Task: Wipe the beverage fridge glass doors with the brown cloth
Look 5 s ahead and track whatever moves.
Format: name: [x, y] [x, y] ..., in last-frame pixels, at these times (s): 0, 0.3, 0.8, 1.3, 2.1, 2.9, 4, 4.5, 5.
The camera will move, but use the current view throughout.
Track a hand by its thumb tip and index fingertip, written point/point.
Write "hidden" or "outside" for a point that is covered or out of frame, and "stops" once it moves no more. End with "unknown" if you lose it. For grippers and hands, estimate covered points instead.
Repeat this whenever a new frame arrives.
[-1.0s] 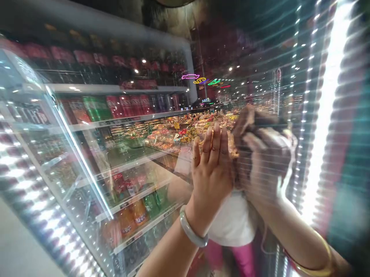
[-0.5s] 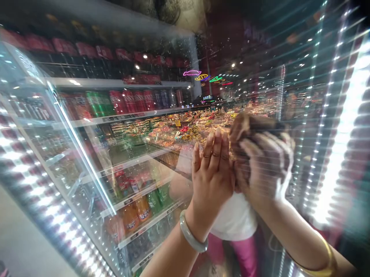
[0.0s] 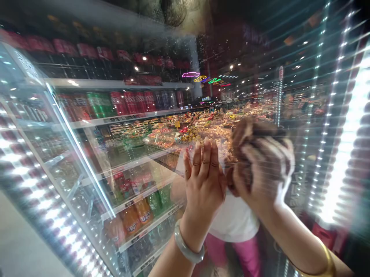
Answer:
brown cloth: [259, 148] [273, 171] [242, 173] [196, 164] [162, 192] [124, 187] [96, 180] [114, 207] [139, 219]
left hand: [218, 170]/[215, 145] [201, 175]/[199, 153] [182, 182]/[176, 162] [159, 189]/[150, 172] [134, 200]/[120, 185] [111, 206]/[98, 190] unknown
right hand: [238, 169]/[244, 152] [250, 181]/[258, 167] [226, 182]/[229, 169] [181, 184]/[179, 172] [156, 205]/[144, 197] [119, 205]/[103, 199] [104, 195]/[87, 190] [117, 218]/[102, 220] [142, 227]/[132, 229]

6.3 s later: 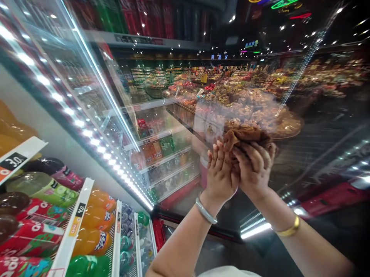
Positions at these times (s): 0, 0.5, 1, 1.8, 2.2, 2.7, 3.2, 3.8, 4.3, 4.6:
brown cloth: [247, 142] [313, 156] [304, 167] [283, 188] [267, 186] [364, 147] [324, 160] [293, 135] [311, 151] [251, 141]
left hand: [231, 171]/[226, 150] [293, 178]/[297, 153] [285, 190]/[287, 169] [269, 197]/[285, 185] [258, 201]/[268, 188] [320, 167]/outside [299, 163]/[354, 142] [231, 139]/[245, 110] [246, 147]/[263, 120] [210, 141]/[214, 112]
right hand: [236, 161]/[233, 151] [295, 172]/[305, 158] [283, 188]/[289, 177] [272, 194]/[274, 187] [256, 197]/[264, 187] [319, 166]/[364, 148] [302, 160]/[321, 146] [269, 141]/[276, 119] [276, 152]/[290, 134] [240, 147]/[235, 127]

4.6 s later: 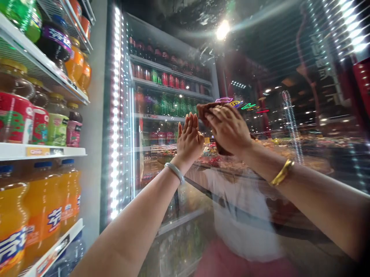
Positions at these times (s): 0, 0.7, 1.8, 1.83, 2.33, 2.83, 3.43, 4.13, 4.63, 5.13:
brown cloth: [220, 122] [202, 151] [161, 135] [161, 137] [141, 142] [150, 172] [165, 186] [196, 179] [214, 205] [255, 223]
left hand: [200, 134]/[199, 116] [178, 140]/[179, 126] [135, 153]/[135, 140] [135, 154]/[135, 141] [129, 161]/[128, 147] unknown
right hand: [215, 127]/[208, 116] [190, 152]/[183, 142] [149, 141]/[147, 135] [148, 146]/[146, 140] [131, 151]/[129, 148] [141, 178]/[136, 174] [157, 196]/[150, 190] [193, 196]/[185, 184] [212, 222]/[200, 207] [245, 233]/[233, 218]

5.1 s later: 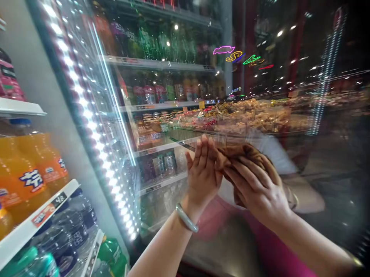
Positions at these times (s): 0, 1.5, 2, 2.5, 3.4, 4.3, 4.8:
brown cloth: [250, 165] [347, 238] [321, 239] [286, 225] [235, 205] [179, 205] [176, 218]
left hand: [215, 165]/[212, 142] [299, 225]/[296, 197] [263, 233]/[262, 209] [240, 226]/[238, 205] [200, 218]/[194, 201] [173, 225]/[164, 208] [177, 240]/[166, 224]
right hand: [236, 176]/[227, 163] [317, 238]/[314, 224] [300, 248]/[302, 236] unknown

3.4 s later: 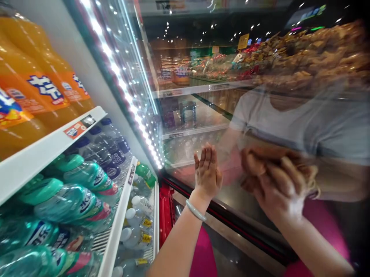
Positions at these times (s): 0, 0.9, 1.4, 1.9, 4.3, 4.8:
brown cloth: [273, 165] [194, 151] [189, 162] [203, 170] hidden hidden
left hand: [215, 168]/[214, 150] [185, 167]/[177, 150] [187, 179]/[178, 164] [198, 190]/[195, 175] unknown
right hand: [247, 176]/[247, 166] [195, 163]/[184, 155] [187, 176]/[177, 169] [207, 190]/[197, 184] unknown

